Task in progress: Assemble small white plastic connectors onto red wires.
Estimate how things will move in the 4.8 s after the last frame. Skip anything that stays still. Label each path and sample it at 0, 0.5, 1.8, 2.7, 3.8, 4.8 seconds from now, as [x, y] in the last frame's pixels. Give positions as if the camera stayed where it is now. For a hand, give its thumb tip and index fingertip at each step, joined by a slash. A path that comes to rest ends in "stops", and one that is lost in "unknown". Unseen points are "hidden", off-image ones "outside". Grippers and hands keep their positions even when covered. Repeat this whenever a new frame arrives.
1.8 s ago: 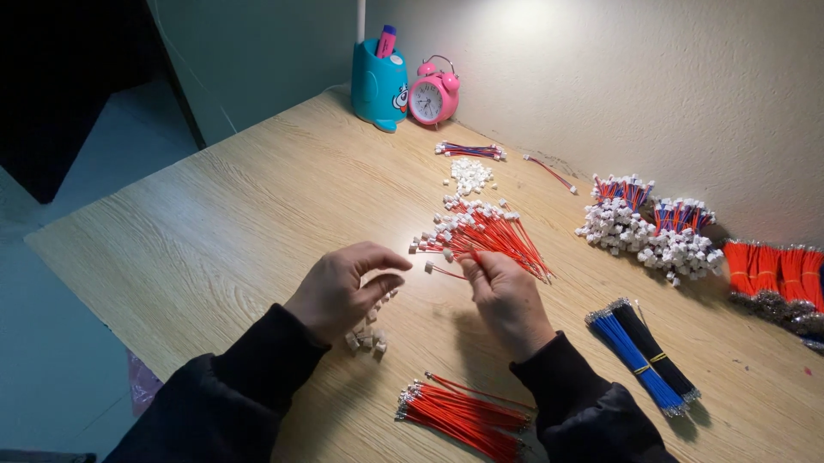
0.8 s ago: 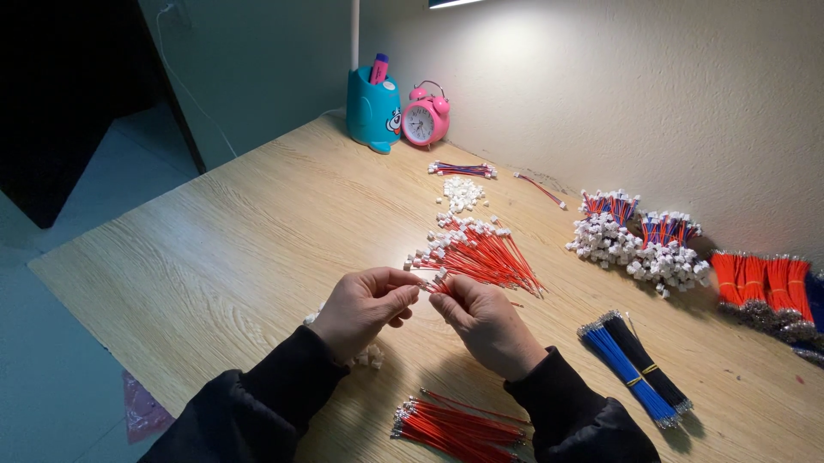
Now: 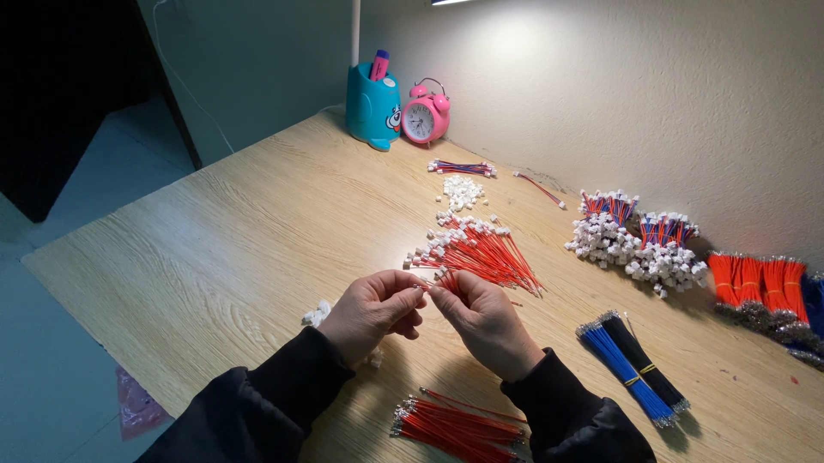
left hand: [422, 293]/[426, 290] [421, 293]/[425, 290] [413, 288]/[419, 280] [411, 281]/[415, 269] [423, 289]/[426, 290] [414, 282]/[424, 279]
right hand: [425, 285]/[425, 294] [437, 278]/[436, 287] [435, 296]/[438, 307] [438, 287]/[434, 298] [426, 301]/[437, 316] [434, 288]/[432, 296]

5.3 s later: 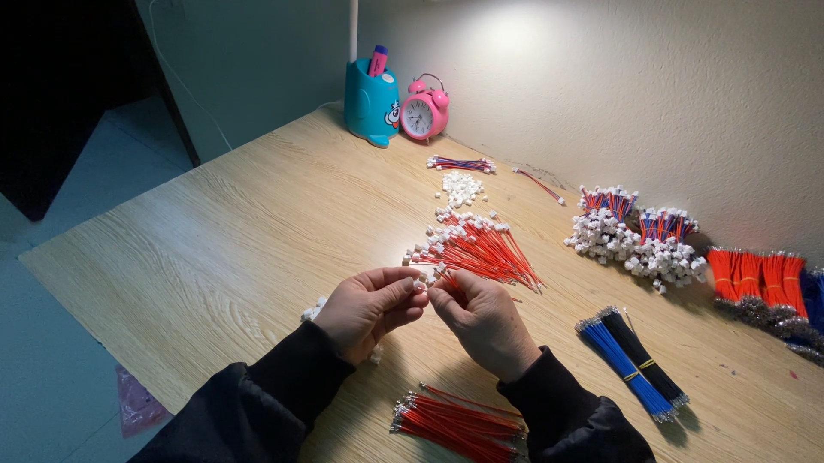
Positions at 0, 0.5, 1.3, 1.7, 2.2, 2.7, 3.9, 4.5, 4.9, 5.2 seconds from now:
small bunch of red wires: [448, 282] [449, 281] [461, 267] [458, 266] [450, 273] [444, 284] stops
left hand: [412, 281]/[420, 275] [415, 283]/[419, 278] [389, 285]/[397, 263] [384, 364]/[380, 343] [389, 342]/[392, 331] [381, 347]/[377, 336] [415, 292]/[423, 280] [416, 294]/[418, 278] stops
right hand: [431, 291]/[432, 297] [431, 290]/[432, 296] [465, 267]/[456, 266] [451, 271]/[452, 278] [440, 278]/[442, 288] [435, 289]/[436, 296] [433, 292]/[451, 308] [428, 293]/[447, 309] [428, 295]/[444, 309] [432, 299]/[446, 309]

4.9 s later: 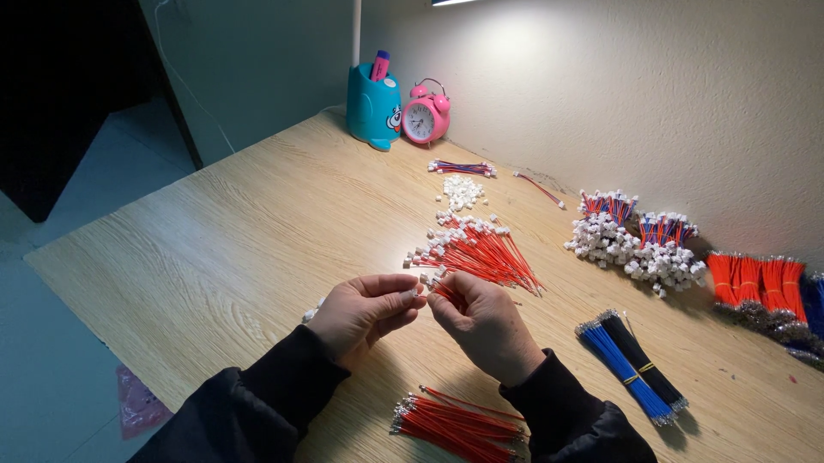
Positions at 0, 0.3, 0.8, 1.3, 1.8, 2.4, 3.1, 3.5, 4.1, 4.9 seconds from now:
small bunch of red wires: [445, 291] [445, 292] [442, 297] [455, 277] [459, 272] [446, 289] [441, 293] [444, 281] [447, 287] [447, 293]
left hand: [415, 296]/[418, 282] [414, 298]/[417, 285] [419, 302]/[421, 291] [378, 305]/[385, 281] [374, 318]/[367, 296] [381, 310]/[376, 304] [422, 299]/[427, 294] [417, 294]/[422, 285] stops
right hand: [428, 297]/[444, 312] [433, 301]/[446, 312] [430, 303]/[439, 313] [453, 280]/[446, 280] [451, 278]/[448, 278] [429, 298]/[435, 303] [424, 305]/[434, 316] [430, 297]/[438, 304] [435, 301]/[434, 300] [432, 304]/[439, 301]

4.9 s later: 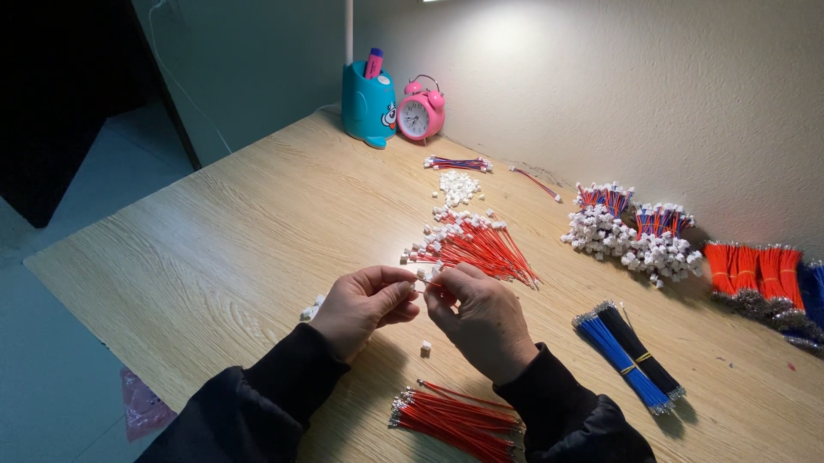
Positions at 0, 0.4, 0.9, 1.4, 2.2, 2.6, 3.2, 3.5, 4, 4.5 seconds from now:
small bunch of red wires: [442, 287] [439, 288] [464, 263] [439, 278] [437, 281] [437, 280] [439, 285] [435, 288] [453, 265] [439, 286]
small white connector: [425, 347] [425, 347] hidden hidden [406, 284] [410, 281] [415, 283] [416, 283] [419, 292] [425, 312]
left hand: [409, 286]/[414, 280] [414, 289]/[417, 282] [433, 350]/[435, 333] [422, 294]/[421, 298] [398, 274]/[410, 276] [400, 273]/[411, 275] [406, 277]/[413, 280] [409, 283]/[415, 282] [355, 276]/[365, 258] [376, 337]/[363, 333]
right hand: [428, 298]/[434, 295] [424, 297]/[428, 297] [458, 266]/[453, 267] [429, 285]/[437, 294] [425, 284]/[426, 286] [423, 289]/[424, 289] [426, 291]/[427, 292] [419, 293]/[432, 303] [451, 268]/[444, 268] [431, 295]/[436, 294]

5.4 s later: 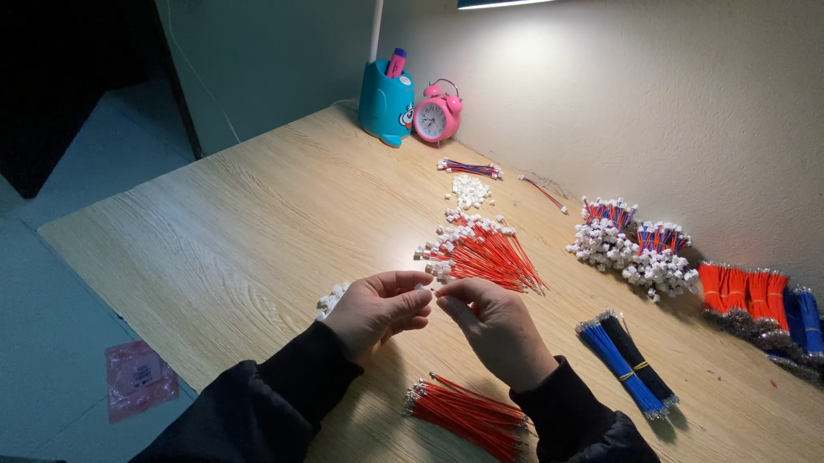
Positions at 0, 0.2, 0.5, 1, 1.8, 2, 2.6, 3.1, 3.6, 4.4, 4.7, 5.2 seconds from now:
thick bunch of red wires: hidden hidden hidden hidden hidden hidden hidden [451, 377] [448, 383] [452, 368] [473, 337] [522, 321]
single red wire: [444, 296] [447, 291] [442, 294] [440, 296] [445, 303] [440, 302] [484, 308] stops
small white connector: [426, 289] [425, 284] [417, 288] [419, 292] [426, 299] [428, 298] [440, 280] [440, 280] [440, 280] [440, 280] [440, 280] hidden
left hand: [428, 295]/[430, 282] [418, 285]/[430, 280] [415, 282]/[426, 280] [417, 284]/[425, 287] [424, 291]/[429, 293] [426, 292]/[430, 298] [436, 398]/[441, 386] [426, 425]/[428, 422] [423, 431]/[425, 423] [430, 432]/[442, 420] [434, 435]/[438, 425] [420, 386]/[429, 355]
right hand: [443, 302]/[438, 296] [442, 300]/[440, 292] [439, 298]/[434, 294] [440, 301]/[442, 312] [439, 302]/[441, 310] [435, 303]/[440, 311] [457, 365]/[466, 347] [466, 391]/[469, 388] [461, 393]/[463, 388] [468, 379]/[473, 372] [487, 353]/[486, 349] [515, 319]/[505, 313]

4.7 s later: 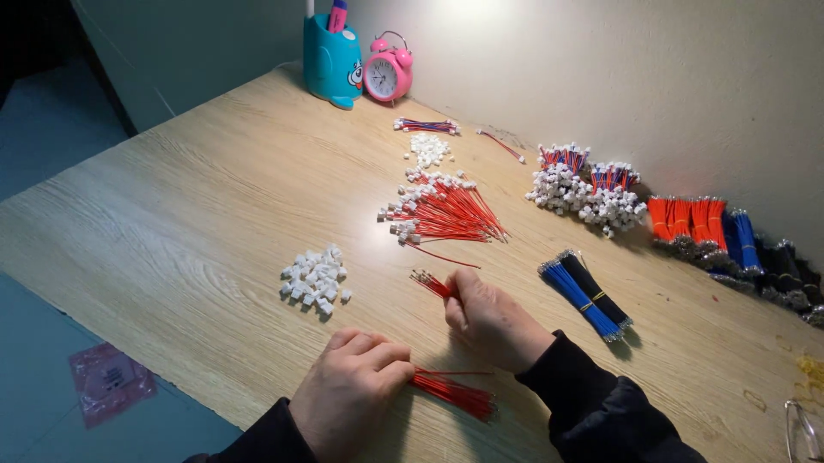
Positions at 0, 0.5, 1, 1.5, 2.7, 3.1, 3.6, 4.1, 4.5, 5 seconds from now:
thick bunch of red wires: [440, 289] [483, 265] [448, 246] [439, 262] [435, 265] [435, 267] [428, 274] [441, 252] [454, 240] [425, 265]
single red wire: hidden hidden hidden hidden hidden [416, 273] [415, 272] [429, 255] [431, 277] hidden
small white connector: hidden hidden hidden hidden [397, 268] [398, 269] [403, 271] [413, 250] [400, 275] [400, 275]
left hand: [408, 382]/[411, 373] [387, 336]/[393, 305] [355, 305]/[349, 294] [362, 299]/[347, 295] [392, 273]/[393, 256] [394, 273]/[393, 258] [398, 275]/[395, 262] [362, 248]/[363, 227] [336, 314]/[333, 308] [329, 295]/[329, 297]
right hand: [454, 303]/[453, 299] [477, 265]/[466, 260] [442, 251]/[433, 248] [416, 272]/[424, 285] [418, 271]/[433, 287] [420, 274]/[430, 284] [414, 276]/[419, 283] [431, 257]/[427, 259] [441, 238]/[433, 232] [413, 274]/[420, 287]

